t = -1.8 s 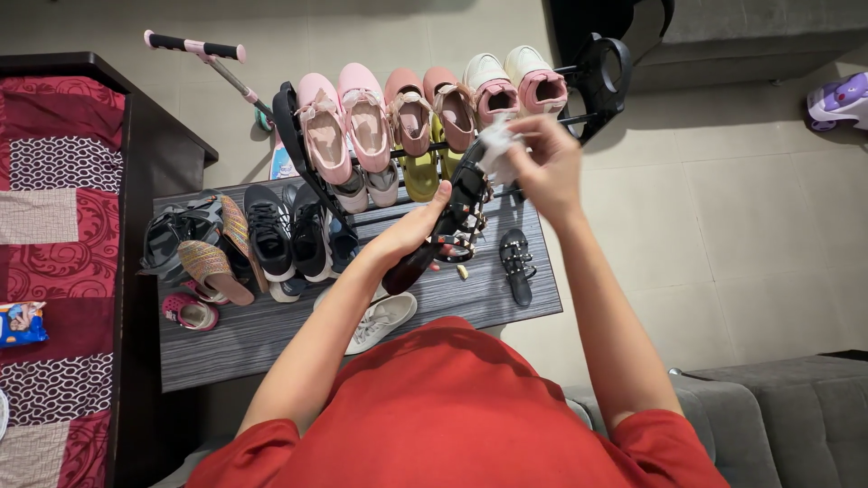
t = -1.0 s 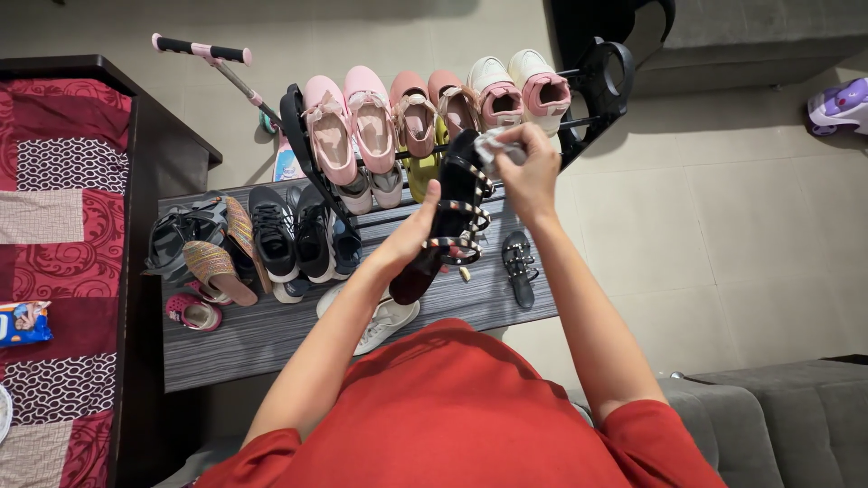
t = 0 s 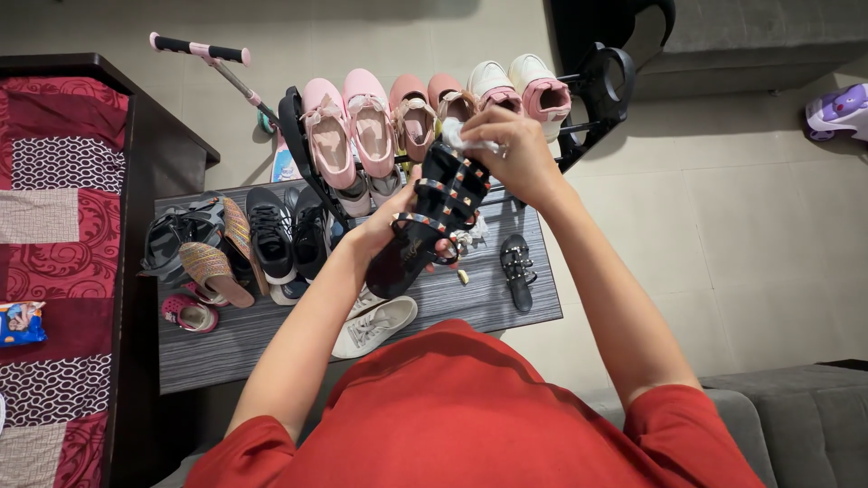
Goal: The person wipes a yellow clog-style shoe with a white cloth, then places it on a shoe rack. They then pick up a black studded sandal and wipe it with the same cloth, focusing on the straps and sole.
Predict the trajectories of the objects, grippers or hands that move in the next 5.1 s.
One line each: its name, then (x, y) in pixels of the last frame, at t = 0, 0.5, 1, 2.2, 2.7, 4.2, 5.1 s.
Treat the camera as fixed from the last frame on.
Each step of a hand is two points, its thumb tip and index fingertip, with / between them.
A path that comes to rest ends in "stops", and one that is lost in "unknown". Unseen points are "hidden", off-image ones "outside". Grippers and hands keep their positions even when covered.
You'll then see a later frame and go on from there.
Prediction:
black studded sandal: (426, 221) (417, 206) (379, 210) (397, 209) (413, 211) (359, 212) (339, 152)
white cloth: (462, 137) (506, 194) (491, 164) (482, 124) (433, 133) (396, 135) (384, 186)
left hand: (415, 165)/(463, 200) (393, 161)/(455, 210) (356, 166)/(413, 209) (362, 178)/(424, 202) (384, 176)/(441, 199) (318, 177)/(386, 192) (287, 145)/(366, 125)
right hand: (467, 151)/(463, 137) (513, 202)/(507, 190) (519, 159)/(499, 142) (484, 119)/(504, 111) (451, 155)/(438, 134) (401, 129)/(398, 116) (387, 238)/(373, 207)

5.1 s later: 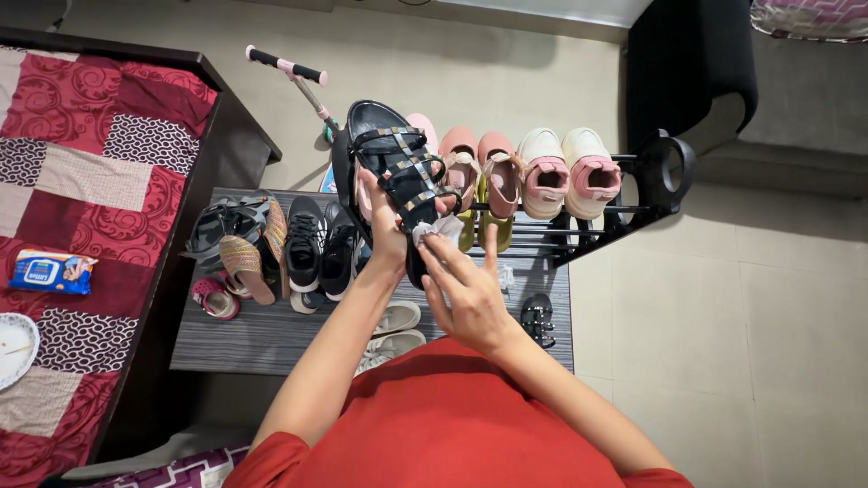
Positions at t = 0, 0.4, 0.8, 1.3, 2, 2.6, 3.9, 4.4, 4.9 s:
black studded sandal: (403, 187) (427, 185) (432, 194) (435, 198) (407, 164) (370, 138) (383, 155) (408, 166) (399, 169)
white cloth: (438, 230) (445, 176) (452, 160) (426, 163) (433, 208) (468, 228) (495, 197) (444, 182) (452, 163)
left hand: (359, 172)/(433, 168) (391, 187)/(448, 175) (405, 192)/(455, 176) (402, 185)/(447, 170) (357, 144)/(439, 141) (320, 120)/(404, 113) (333, 155)/(424, 152) (371, 174)/(422, 161) (364, 171)/(425, 164)
right hand: (428, 279)/(424, 247) (437, 240)/(435, 190) (441, 209)/(442, 163) (438, 222)/(419, 183) (437, 245)/(424, 228) (474, 215)/(488, 208) (494, 190)/(504, 172) (423, 174)/(438, 152) (455, 145)/(455, 141)

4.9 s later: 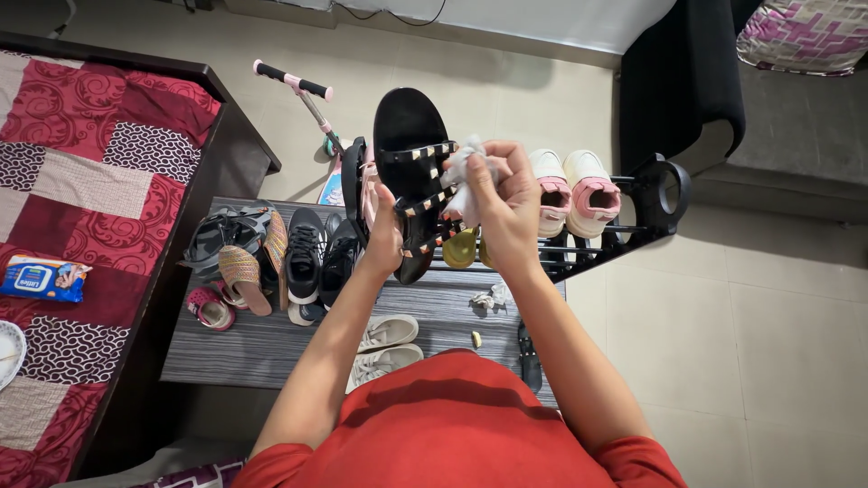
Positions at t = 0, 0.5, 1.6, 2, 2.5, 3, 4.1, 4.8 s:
black studded sandal: (412, 183) (424, 189) (431, 199) (427, 199) (418, 205) (401, 194) (478, 226) (558, 308)
white cloth: (468, 179) (466, 185) (458, 166) (468, 174) (526, 175) (520, 189) (497, 362) (565, 402)
left hand: (378, 184)/(437, 179) (392, 192)/(441, 191) (398, 195)/(443, 200) (391, 191)/(451, 197) (374, 189)/(434, 201) (354, 169)/(423, 165) (441, 225)/(498, 231) (525, 282)/(530, 281)
right hand: (472, 161)/(472, 158) (470, 161)/(478, 163) (455, 159)/(463, 167) (476, 156)/(462, 156) (541, 137)/(538, 136) (528, 184)/(531, 165) (493, 316)/(482, 311) (571, 365)/(564, 363)

